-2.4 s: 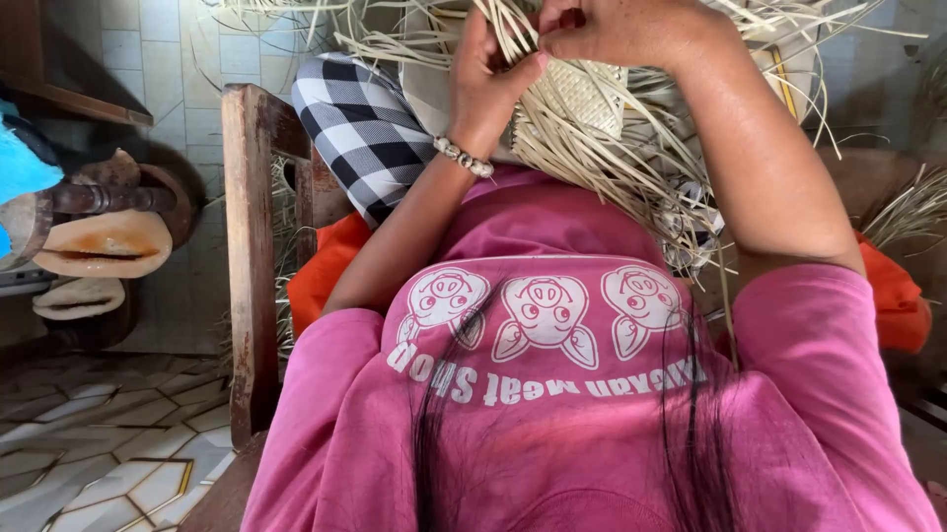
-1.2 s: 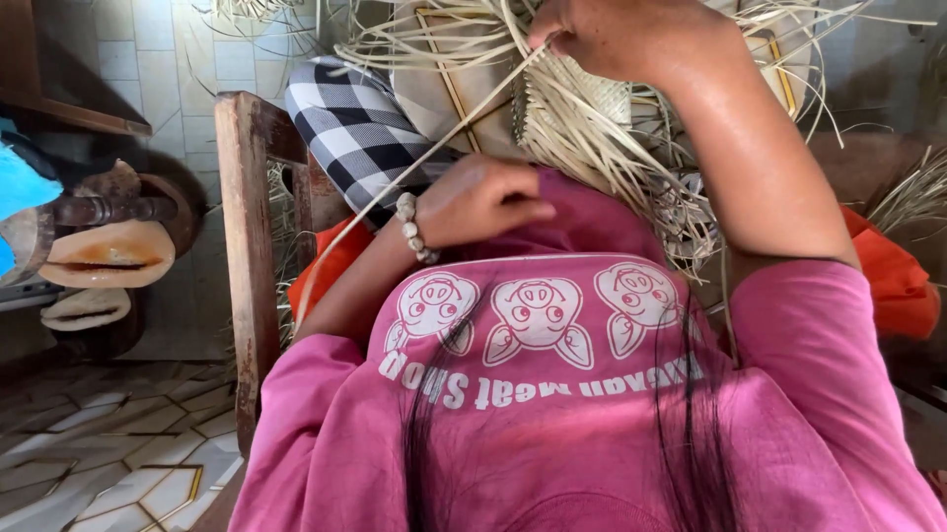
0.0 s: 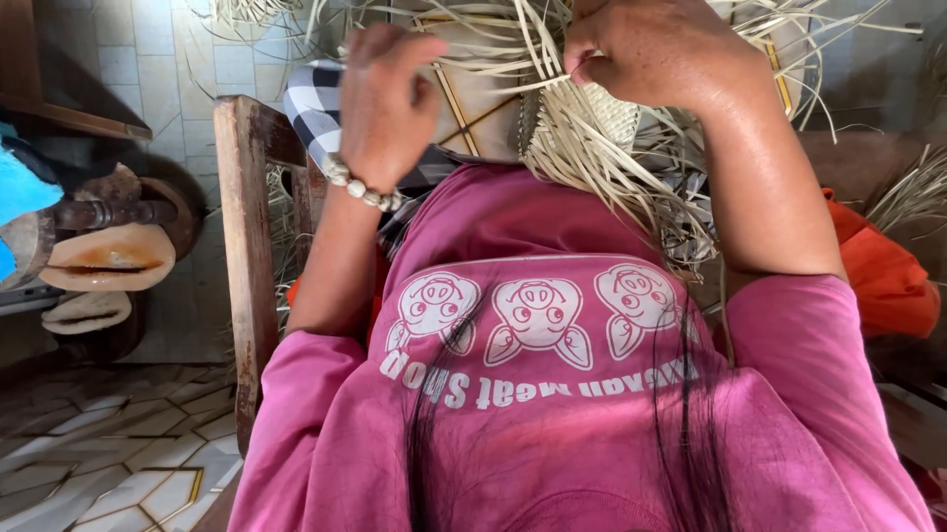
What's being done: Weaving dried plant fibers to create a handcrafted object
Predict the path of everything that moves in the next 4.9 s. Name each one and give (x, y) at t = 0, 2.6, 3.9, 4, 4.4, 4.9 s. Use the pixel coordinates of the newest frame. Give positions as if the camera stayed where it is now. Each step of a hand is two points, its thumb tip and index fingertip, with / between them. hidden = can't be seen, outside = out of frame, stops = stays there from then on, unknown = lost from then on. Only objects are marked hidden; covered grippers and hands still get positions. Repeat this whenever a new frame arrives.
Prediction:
partly woven straw piece with loose fiber ends: (586, 106) outside (698, 3) (698, 6) (689, 4) outside
left hand: (416, 74)/(441, 51) outside (605, 51)/(596, 64) (602, 57)/(602, 56) (594, 58)/(589, 62) (591, 61)/(592, 55)
right hand: (591, 64)/(583, 79) (624, 60)/(613, 46) (652, 43)/(643, 59) (654, 43)/(647, 50) (652, 44)/(645, 46) (622, 48)/(627, 68)

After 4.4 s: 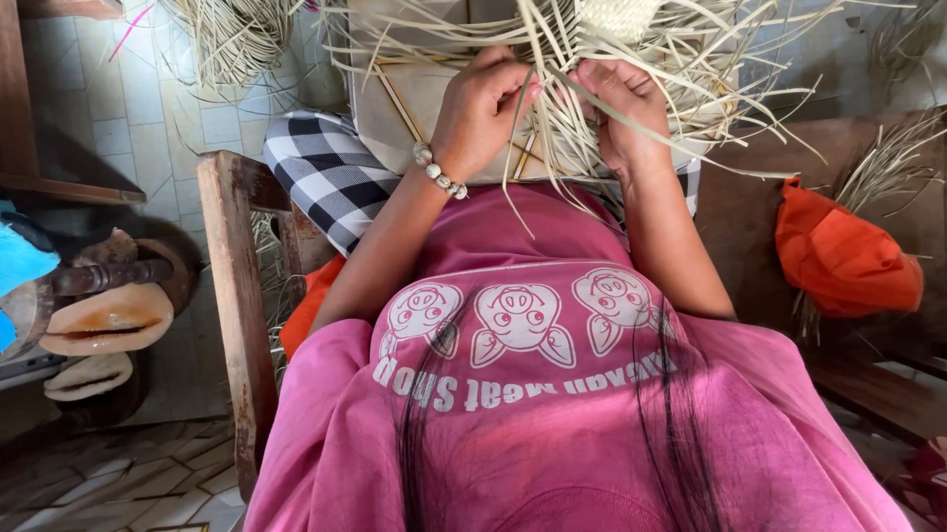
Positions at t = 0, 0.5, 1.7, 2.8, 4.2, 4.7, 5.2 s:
partly woven straw piece with loose fiber ends: (610, 30) (596, 25) (578, 77) (566, 122) (571, 146) (574, 150) (579, 154)
left hand: (535, 85)/(530, 89) (533, 88)/(532, 83) (522, 83)/(509, 95) (509, 122)/(507, 135) (518, 147)/(518, 152) (525, 154)/(520, 162) (533, 155)/(531, 159)
right hand: (585, 67)/(580, 69) (557, 74)/(564, 90) (518, 71)/(515, 80) (489, 98)/(494, 108) (570, 107)/(550, 119) (556, 120)/(543, 139) (548, 130)/(535, 121)

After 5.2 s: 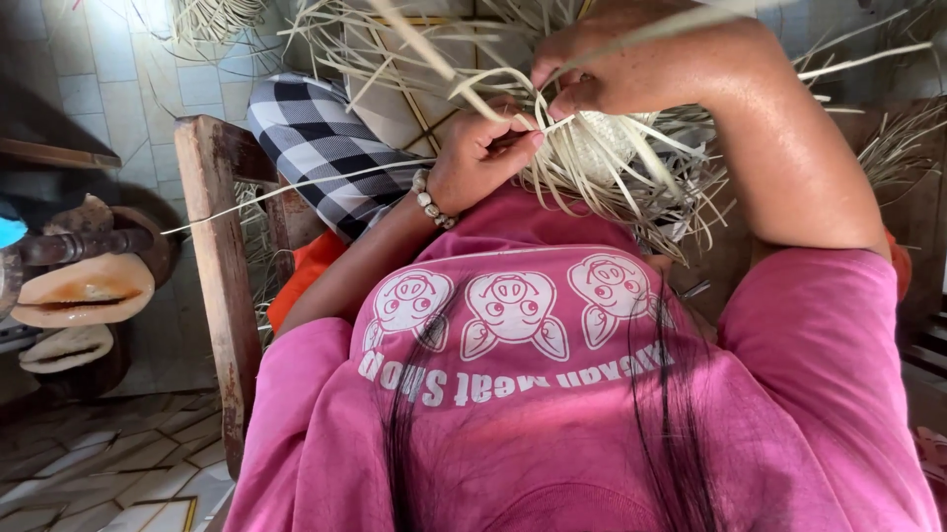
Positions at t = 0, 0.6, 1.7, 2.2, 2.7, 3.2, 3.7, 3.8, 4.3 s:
partly woven straw piece with loose fiber ends: (589, 136) (586, 133) (583, 130) (577, 133) (566, 137) (564, 144) (576, 132) (576, 132) (588, 93)
left hand: (540, 135)/(538, 139) (528, 126)/(525, 137) (518, 129)/(516, 143) (526, 132)/(513, 151) (518, 122)/(497, 147) (506, 137)/(507, 152) (521, 151)/(528, 150) (522, 150)/(499, 165) (511, 141)/(513, 148)
right hand: (558, 108)/(544, 98) (538, 101)/(525, 77) (547, 83)/(545, 90) (531, 100)/(524, 99) (528, 91)/(527, 85) (502, 107)/(499, 107) (491, 123)/(487, 129) (482, 121)/(483, 127) (479, 107)/(476, 121)

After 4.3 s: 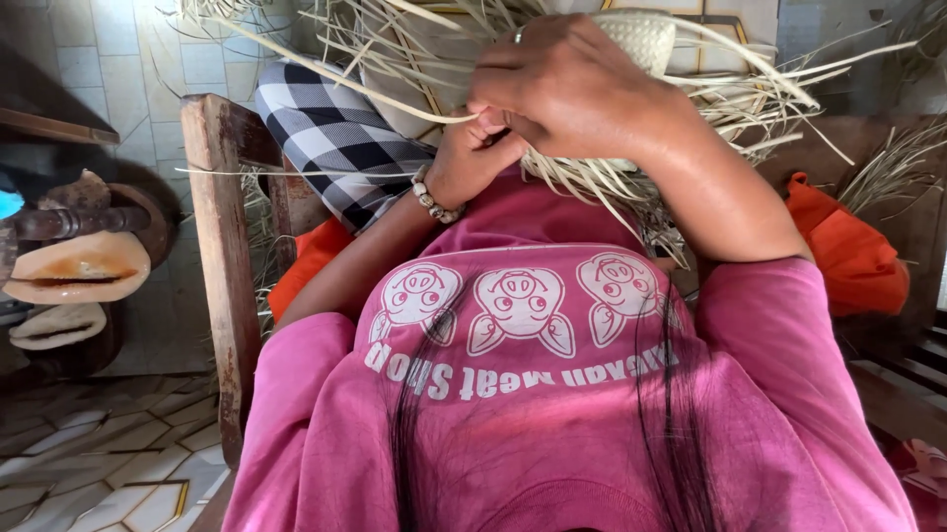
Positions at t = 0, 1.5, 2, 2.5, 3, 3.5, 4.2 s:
partly woven straw piece with loose fiber ends: (610, 89) (591, 106) (592, 100) (595, 70) (582, 97) (590, 68) (565, 37)
left hand: (526, 134)/(527, 142) (543, 134)/(540, 140) (533, 136)/(539, 124) (541, 121)/(535, 119) (523, 116)/(524, 113) (523, 107)/(521, 105) (496, 75)/(496, 73)
right hand: (500, 98)/(496, 112) (553, 130)/(531, 55) (562, 123)/(539, 50) (543, 108)/(544, 128) (564, 99)/(564, 96) (527, 210)/(536, 211) (675, 223)/(666, 212)

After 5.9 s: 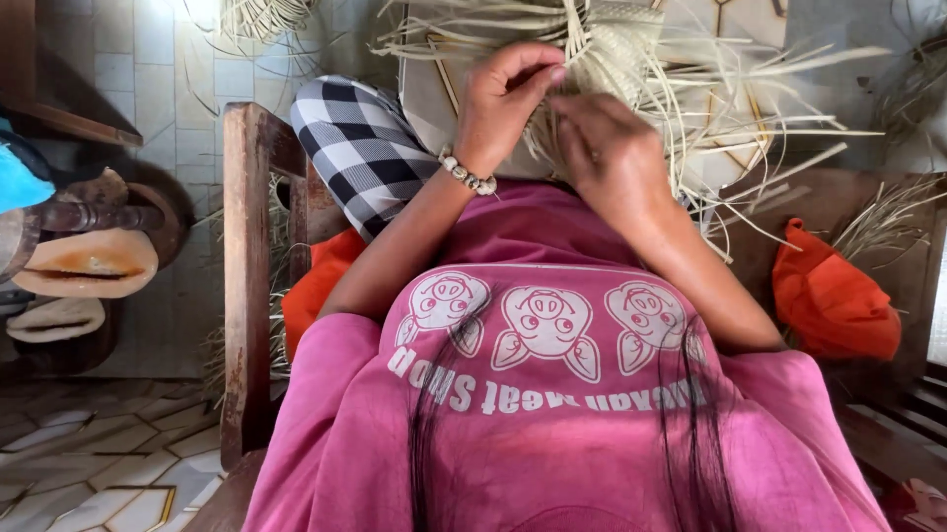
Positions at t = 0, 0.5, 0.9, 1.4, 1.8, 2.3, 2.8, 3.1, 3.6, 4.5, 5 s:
partly woven straw piece with loose fiber ends: (610, 62) (602, 70) (606, 78) (611, 95) (592, 130) (589, 138) (592, 135) (595, 136) (593, 96) (605, 96) (606, 140)
left hand: (560, 71)/(563, 56) (554, 113)/(559, 105) (549, 118)/(554, 110) (552, 137)/(552, 133) (561, 142)/(556, 136) (562, 152)/(525, 162) (542, 136)/(521, 164) (552, 140)/(528, 155) (543, 138)/(541, 134) (549, 131)/(545, 145) (566, 139)/(566, 138)
right hand: (569, 124)/(554, 105) (557, 127)/(572, 112) (557, 127)/(558, 136) (587, 133)/(569, 141) (526, 106)/(527, 115) (493, 91)/(497, 101) (546, 115)/(536, 117) (524, 114)/(539, 114) (570, 176)/(566, 171) (566, 154)/(572, 155) (533, 103)/(529, 119)

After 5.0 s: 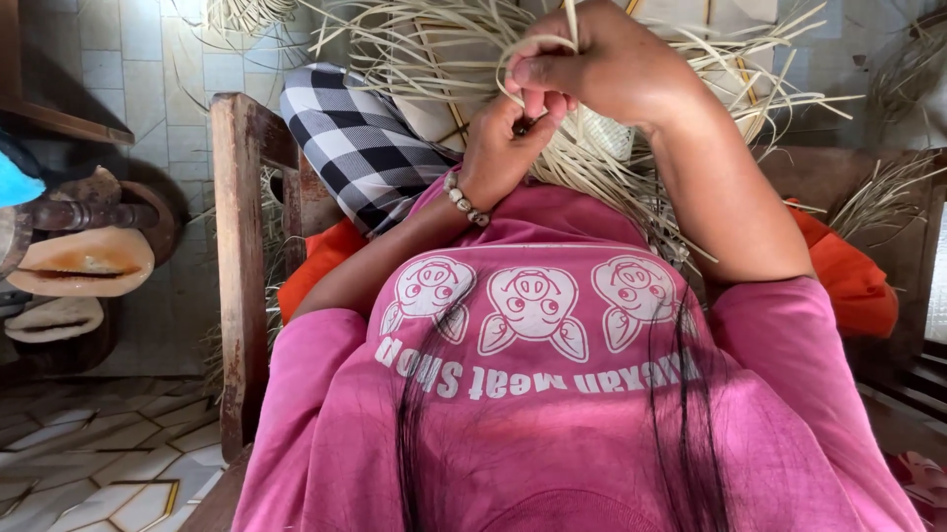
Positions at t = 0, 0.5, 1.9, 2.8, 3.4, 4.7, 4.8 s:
partly woven straw piece with loose fiber ends: (595, 112) (593, 108) (604, 66) (607, 125) (597, 137) (608, 79) (610, 77)
left hand: (556, 114)/(556, 112) (553, 111)/(545, 118) (547, 103)/(550, 105) (575, 128)/(561, 128) (575, 135)/(565, 134) (558, 108)/(563, 101) (555, 104)/(561, 88)
right hand: (519, 74)/(515, 91) (556, 85)/(550, 95) (575, 120)/(581, 125) (588, 72)/(580, 44) (556, 63)/(553, 71) (574, 149)/(572, 152) (585, 141)/(575, 144)

